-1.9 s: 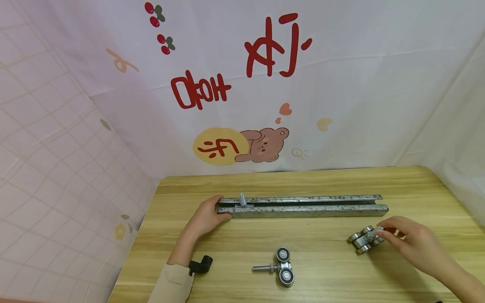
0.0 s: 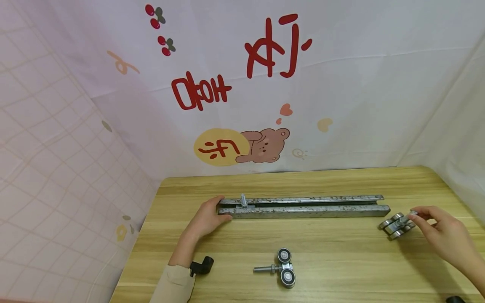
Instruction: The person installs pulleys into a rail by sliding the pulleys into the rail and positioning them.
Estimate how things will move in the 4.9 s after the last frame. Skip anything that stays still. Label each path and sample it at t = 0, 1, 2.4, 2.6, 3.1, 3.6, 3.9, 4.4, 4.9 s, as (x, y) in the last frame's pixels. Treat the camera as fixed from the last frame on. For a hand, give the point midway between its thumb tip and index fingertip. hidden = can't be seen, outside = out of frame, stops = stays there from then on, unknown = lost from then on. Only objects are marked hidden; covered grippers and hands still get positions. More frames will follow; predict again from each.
silver four-wheel pulley with bolt: (398, 225) (410, 217) (405, 205) (403, 204) (400, 204) (395, 202) (392, 202) (388, 202) (384, 202)
right hand: (414, 216) (428, 204) (420, 193) (417, 192) (414, 191) (407, 192) (403, 192) (398, 193) (395, 194)

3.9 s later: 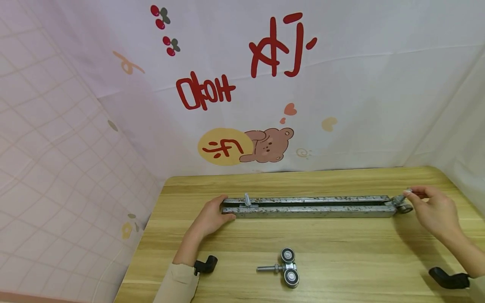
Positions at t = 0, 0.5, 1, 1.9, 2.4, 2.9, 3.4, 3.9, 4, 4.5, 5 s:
silver four-wheel pulley with bolt: (398, 203) (393, 203) (390, 203) (383, 202) (375, 202) (369, 202) (363, 202) (356, 202) (354, 203) (346, 202) (340, 202)
right hand: (409, 192) (404, 194) (401, 194) (392, 194) (384, 195) (377, 195) (370, 196) (363, 197) (362, 197) (353, 197) (346, 197)

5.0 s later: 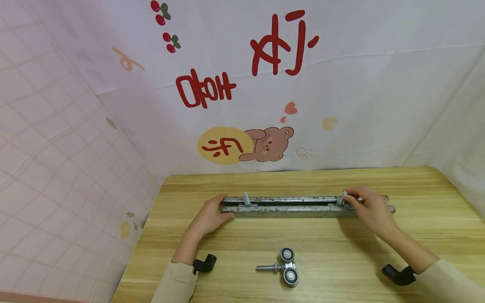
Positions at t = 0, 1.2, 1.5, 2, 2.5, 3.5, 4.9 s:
silver four-wheel pulley with bolt: (339, 201) (325, 201) (322, 202) (317, 201) (313, 201) (304, 201) (302, 201)
right hand: (346, 196) (330, 197) (328, 197) (321, 197) (317, 197) (308, 196) (292, 203)

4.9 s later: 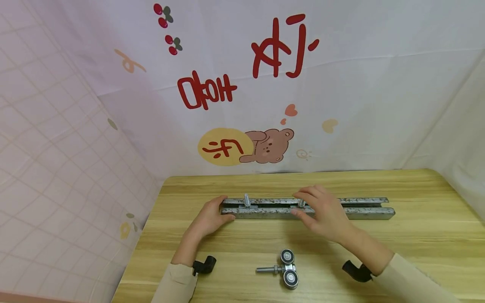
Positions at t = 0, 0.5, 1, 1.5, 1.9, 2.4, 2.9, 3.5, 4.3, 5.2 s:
silver four-wheel pulley with bolt: (286, 268) (286, 268) (286, 268) (286, 268) (286, 268) hidden hidden (277, 264) (304, 265) (307, 261)
right hand: (292, 204) (275, 229) (261, 260) (257, 278) (260, 280) (264, 275) (267, 276) (274, 269) (303, 261) (311, 258)

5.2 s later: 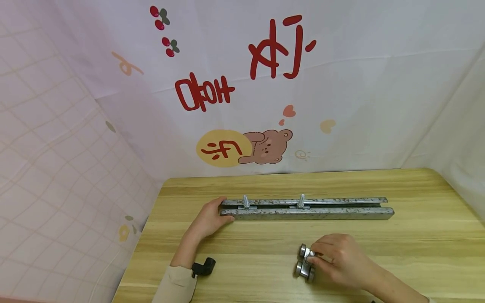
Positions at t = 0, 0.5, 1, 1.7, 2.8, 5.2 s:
silver four-wheel pulley with bolt: (306, 262) (311, 261) (321, 256) (336, 248) (357, 239) (396, 227)
right hand: (310, 259) (318, 256) (330, 252) (348, 246) (371, 236) (412, 217)

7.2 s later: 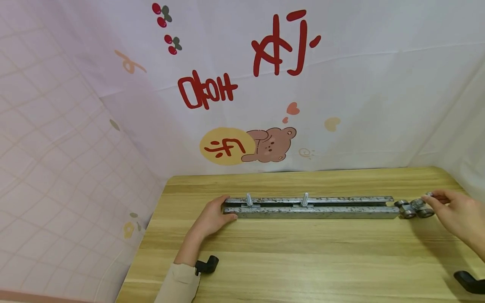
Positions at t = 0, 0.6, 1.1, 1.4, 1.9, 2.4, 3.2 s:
silver four-wheel pulley with bolt: (415, 207) (413, 207) (408, 206) (406, 206) (401, 205) (396, 204) (390, 203)
right hand: (434, 196) (428, 196) (422, 197) (418, 197) (413, 197) (407, 197) (401, 196)

